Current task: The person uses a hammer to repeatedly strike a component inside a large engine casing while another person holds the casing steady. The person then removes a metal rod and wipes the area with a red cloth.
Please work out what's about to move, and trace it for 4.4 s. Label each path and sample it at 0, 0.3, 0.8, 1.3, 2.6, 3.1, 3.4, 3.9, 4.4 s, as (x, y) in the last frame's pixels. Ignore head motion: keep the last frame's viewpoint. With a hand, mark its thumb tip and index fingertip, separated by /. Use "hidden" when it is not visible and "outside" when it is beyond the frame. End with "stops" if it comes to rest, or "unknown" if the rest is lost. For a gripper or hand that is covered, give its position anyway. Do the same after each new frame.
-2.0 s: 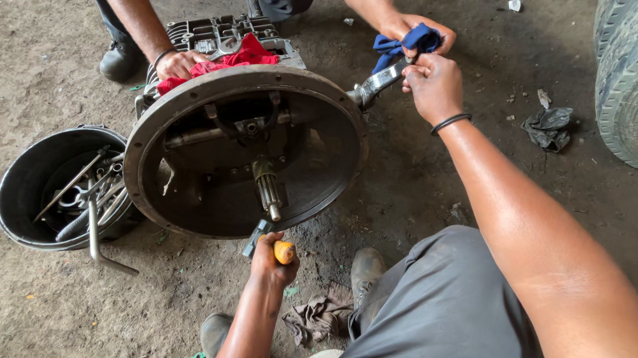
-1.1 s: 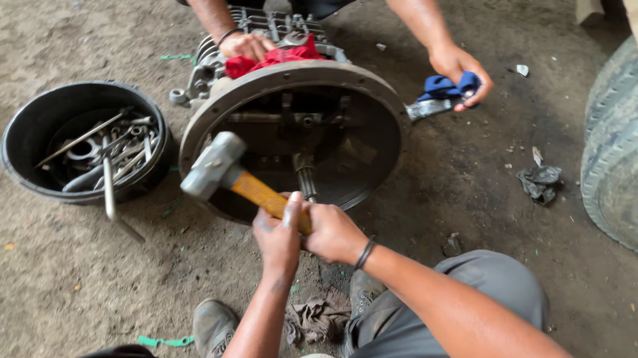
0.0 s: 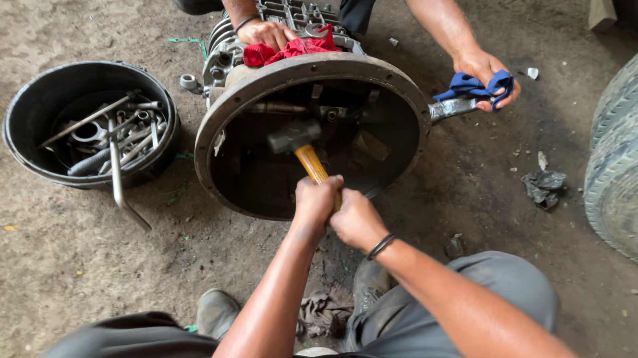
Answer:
yellow-handled sledge hammer: (310, 161) (256, 196) (259, 196) (258, 203) (302, 163) (294, 175) (315, 179) (270, 219) (222, 273)
left hand: (337, 179)/(334, 188) (299, 184)/(311, 190) (299, 182)/(309, 185) (295, 190)/(304, 200) (325, 174)/(318, 182) (332, 180)/(325, 188) (168, 126)/(179, 132) (227, 172)/(212, 164) (229, 167)/(212, 164)
right hand: (332, 213)/(329, 208) (318, 215)/(308, 193) (320, 213)/(310, 188) (323, 218)/(308, 197) (318, 219)/(321, 207) (328, 206)/(325, 192) (318, 201)/(326, 186) (298, 229)/(291, 204) (263, 283)/(253, 259)

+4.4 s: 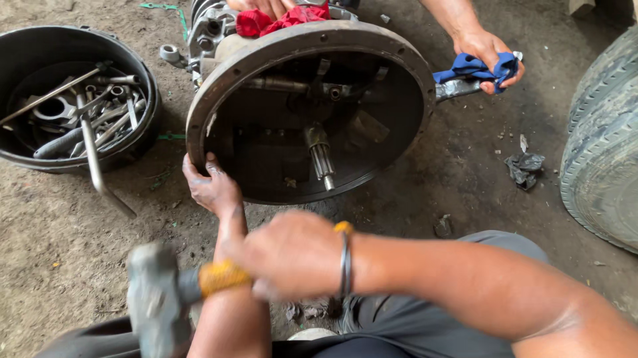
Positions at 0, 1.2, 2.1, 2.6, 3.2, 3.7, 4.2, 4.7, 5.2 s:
yellow-handled sledge hammer: (221, 275) (243, 222) (269, 191) (301, 158) (291, 167) (313, 145) (260, 171) (223, 240) (242, 203)
right hand: (269, 283)/(254, 257) (274, 245)/(248, 220) (282, 216)/(286, 192) (302, 178)/(311, 159) (296, 187)/(301, 169) (309, 156)/(317, 143) (269, 200)/(267, 169) (249, 260)/(246, 233) (262, 229)/(259, 200)

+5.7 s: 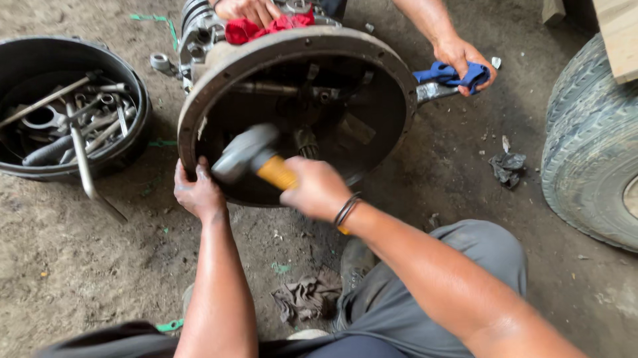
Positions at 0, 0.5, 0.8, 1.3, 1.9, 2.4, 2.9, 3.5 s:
yellow-handled sledge hammer: (278, 174) (302, 135) (207, 233) (298, 200) (383, 210) (380, 209) (381, 197) (386, 208)
left hand: (203, 157)/(191, 150) (202, 158)/(189, 152) (200, 157)/(191, 153) (198, 158)/(187, 156) (288, 99)/(267, 82) (297, 83)/(283, 80) (290, 90)/(275, 77) (271, 83)/(259, 83)
right hand: (285, 194)/(287, 172) (295, 157)/(303, 140) (239, 248)/(230, 223) (311, 218)/(310, 200) (374, 220)/(372, 219) (376, 220)/(374, 225) (377, 205)/(377, 211) (388, 222)/(382, 225)

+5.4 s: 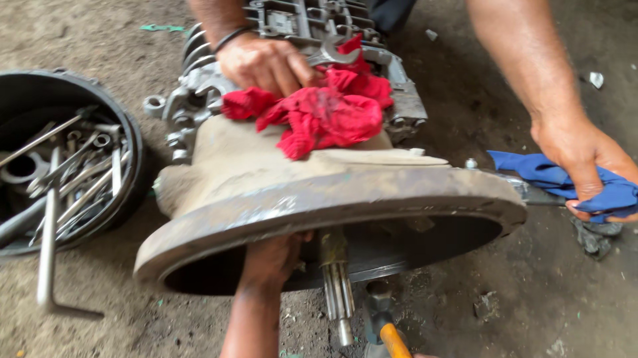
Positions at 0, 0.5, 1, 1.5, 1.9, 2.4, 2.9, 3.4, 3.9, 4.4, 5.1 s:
yellow-handled sledge hammer: hidden hidden (402, 330) outside (287, 307) (262, 326) (299, 332) (274, 318) (315, 292) (311, 303) outside
left hand: (305, 214)/(299, 202) (290, 209)/(285, 196) (277, 197)/(271, 185) (260, 214)/(266, 214) (272, 221)/(276, 222) (273, 222)/(260, 217) (268, 221)/(270, 214) (276, 212)/(279, 212) (276, 214)/(282, 221) (266, 216)/(269, 219) (275, 218)/(278, 219)

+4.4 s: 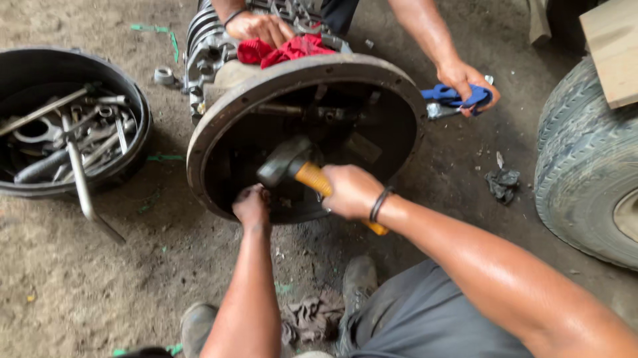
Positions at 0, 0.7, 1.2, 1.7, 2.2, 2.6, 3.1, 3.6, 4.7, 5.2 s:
yellow-handled sledge hammer: (315, 179) (250, 257) (268, 233) (303, 190) (324, 176) (293, 190) (231, 260) (190, 317) (184, 316) (335, 213)
left hand: (259, 183)/(261, 186) (265, 186)/(267, 187) (258, 180)/(257, 181) (265, 184)/(264, 180) (263, 182)/(265, 181) (275, 192)/(275, 192) (280, 190)/(280, 191) (283, 190)/(284, 190) (282, 193)/(283, 193) (273, 190)/(274, 190)
right hand: (324, 193)/(319, 178) (294, 275)/(287, 259) (295, 246)/(286, 230) (321, 212)/(317, 192) (334, 196)/(328, 179) (312, 216)/(302, 198) (286, 269)/(262, 248) (256, 311)/(234, 293) (251, 310)/(230, 293) (351, 232)/(350, 216)

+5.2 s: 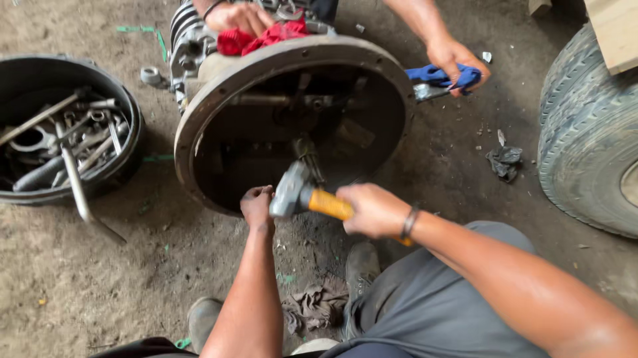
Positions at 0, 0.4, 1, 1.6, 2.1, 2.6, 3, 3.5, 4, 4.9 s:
yellow-handled sledge hammer: (328, 204) (368, 219) (382, 221) (382, 211) (364, 196) (263, 170) (259, 150) (264, 149) (269, 151) (239, 178)
left hand: (270, 186)/(270, 186) (254, 153)/(256, 154) (292, 122)/(268, 86) (260, 138)/(261, 134) (271, 158)/(272, 159) (265, 153)/(277, 160) (274, 141)/(272, 146) (282, 146)/(279, 153) (283, 145)/(279, 152) (258, 155)/(265, 168)
right hand: (345, 221)/(343, 205) (364, 242)/(366, 234) (377, 235)/(378, 232) (378, 225)/(377, 225) (357, 218)/(358, 209) (300, 209)/(289, 174) (291, 201)/(289, 185) (296, 200)/(300, 187) (301, 195)/(301, 185) (300, 187)/(292, 174)

